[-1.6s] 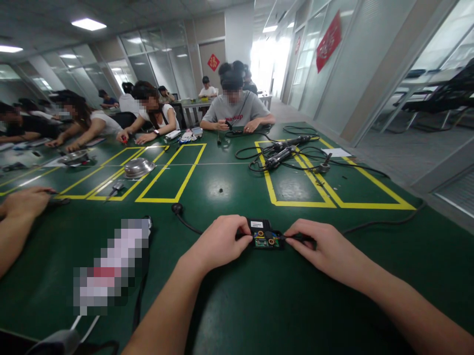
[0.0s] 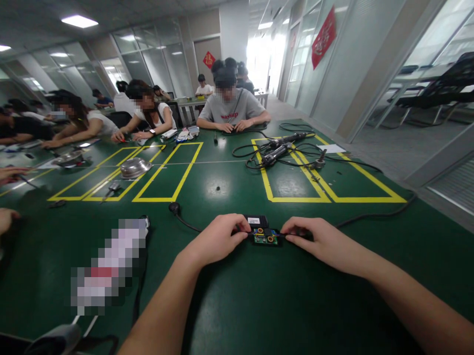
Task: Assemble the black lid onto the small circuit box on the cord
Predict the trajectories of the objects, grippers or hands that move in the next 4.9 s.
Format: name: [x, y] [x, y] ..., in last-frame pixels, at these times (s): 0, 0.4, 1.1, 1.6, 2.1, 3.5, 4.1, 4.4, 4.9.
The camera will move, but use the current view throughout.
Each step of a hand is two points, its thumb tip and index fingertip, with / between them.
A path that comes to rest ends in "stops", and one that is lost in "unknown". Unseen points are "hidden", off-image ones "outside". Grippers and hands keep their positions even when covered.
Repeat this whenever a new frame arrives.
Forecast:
black lid with white label: [256, 221] [256, 221] [249, 219] [264, 234] [264, 235] [252, 219] stops
left hand: [246, 235]/[249, 237] [244, 236]/[248, 240] [244, 226]/[248, 217] [258, 242]/[266, 233] [258, 245]/[264, 225] [240, 239]/[239, 241] [240, 234]/[241, 237] [241, 234]/[242, 236] [241, 239]/[241, 241]
right hand: [283, 237]/[279, 240] [283, 239]/[282, 241] [282, 238]/[279, 237] [277, 247]/[271, 232] [276, 246]/[272, 236] [284, 238]/[285, 243] stops

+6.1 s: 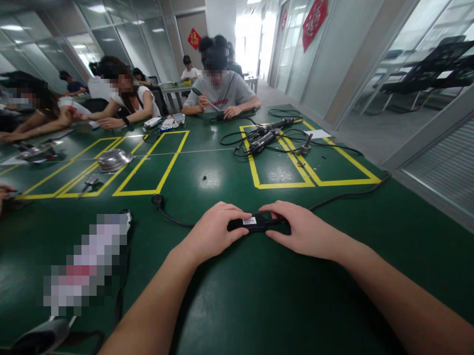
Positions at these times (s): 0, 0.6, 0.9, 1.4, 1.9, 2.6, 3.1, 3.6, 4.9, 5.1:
black lid with white label: [251, 221] [250, 220] [238, 206] [238, 209] [238, 209] [238, 209] [231, 202] [250, 220] [237, 206] [236, 206]
left hand: [246, 232]/[253, 220] [247, 228]/[252, 213] [232, 214]/[233, 210] [230, 228]/[233, 229] [230, 223]/[232, 227] [231, 219]/[239, 221] [229, 210]/[234, 202] [246, 227]/[255, 221] [235, 215]/[238, 206] [232, 212]/[233, 214]
right hand: [266, 231]/[257, 217] [260, 230]/[254, 213] [266, 225]/[263, 221] [265, 225]/[264, 227] [268, 220]/[267, 224] [269, 224]/[268, 228] [270, 226]/[259, 213] [263, 234]/[255, 215] [265, 226]/[261, 216] [270, 225]/[269, 226]

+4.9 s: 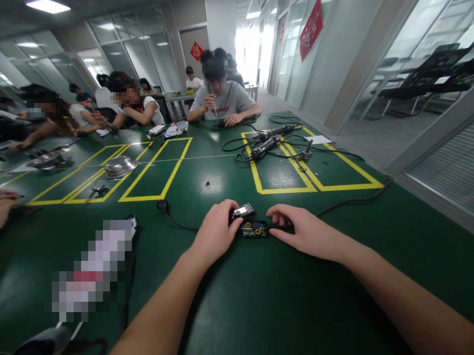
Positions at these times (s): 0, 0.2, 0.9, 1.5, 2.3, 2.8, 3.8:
black lid with white label: [241, 211] [240, 211] [241, 210] [241, 210] [241, 210] [247, 209] [257, 224]
left hand: [239, 219]/[241, 211] [236, 217]/[237, 219] [236, 229]/[234, 235] [235, 227]/[238, 232] [233, 223]/[238, 226] [238, 217]/[245, 204] [251, 234]/[255, 221]
right hand: [269, 231]/[265, 221] [274, 230]/[273, 231] [275, 228]/[273, 234] [275, 227]/[272, 231] [277, 229]/[274, 232] [272, 234]/[260, 206] [268, 234]/[262, 224]

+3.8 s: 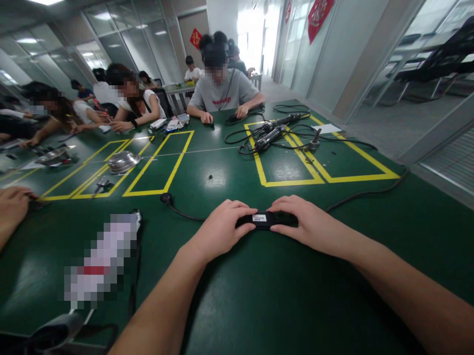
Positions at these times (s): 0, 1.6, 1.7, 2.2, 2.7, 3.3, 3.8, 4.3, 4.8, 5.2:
black lid with white label: [260, 218] [250, 210] [250, 210] [245, 207] [260, 222] [260, 221] [243, 204] stops
left hand: [253, 227]/[258, 214] [245, 230]/[253, 229] [245, 230]/[252, 231] [242, 217]/[249, 211] [254, 230]/[263, 220] [254, 231]/[260, 220] [236, 211]/[241, 205] [241, 225]/[241, 228] stops
right hand: [271, 227]/[265, 217] [278, 229]/[280, 234] [278, 229]/[280, 235] [281, 232]/[271, 222] [273, 236]/[263, 205] [271, 229]/[263, 219] [276, 226]/[273, 217] [276, 224]/[276, 226] stops

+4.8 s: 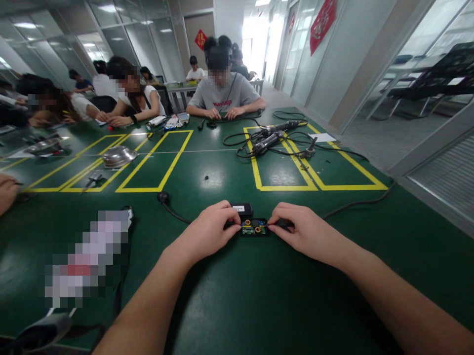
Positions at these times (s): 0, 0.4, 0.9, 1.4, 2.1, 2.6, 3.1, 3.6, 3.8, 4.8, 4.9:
black lid with white label: [240, 209] [240, 209] [238, 209] [254, 224] [254, 225] [240, 208] [239, 208] [239, 208] [239, 208] [256, 223] [255, 223]
left hand: [236, 227]/[238, 230] [234, 227]/[237, 230] [231, 214]/[240, 206] [245, 232]/[254, 220] [247, 236]/[254, 224] [233, 214]/[236, 207] [228, 229]/[230, 230] [230, 226]/[236, 229] [230, 228]/[236, 230] [250, 232]/[256, 221] [249, 232]/[255, 221]
right hand: [269, 227]/[270, 231] [269, 226]/[269, 230] [269, 228]/[267, 227] [265, 236]/[257, 210] [264, 236]/[260, 225] [269, 237]/[262, 217] [275, 229]/[271, 230] [275, 226]/[272, 229] [276, 227]/[272, 230] [266, 235]/[259, 215] [264, 236]/[258, 221]

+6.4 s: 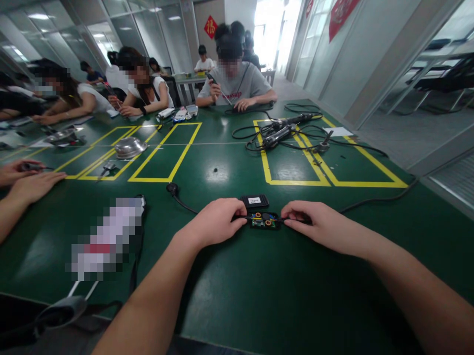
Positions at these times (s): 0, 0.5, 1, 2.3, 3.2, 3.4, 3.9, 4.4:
black lid with white label: [256, 201] [256, 201] [256, 201] [245, 200] [263, 215] [262, 216] [249, 200] [249, 202]
left hand: [243, 221]/[243, 222] [243, 216]/[245, 217] [243, 217]/[245, 218] [240, 206]/[244, 196] [258, 226]/[265, 212] [259, 225]/[265, 211] [245, 207]/[246, 204] [242, 218]/[240, 221]
right hand: [282, 220]/[281, 224] [283, 216]/[272, 218] [284, 219]/[276, 219] [277, 225]/[264, 201] [270, 225]/[264, 215] [270, 225]/[265, 216] [276, 221]/[277, 215] [280, 219]/[279, 224]

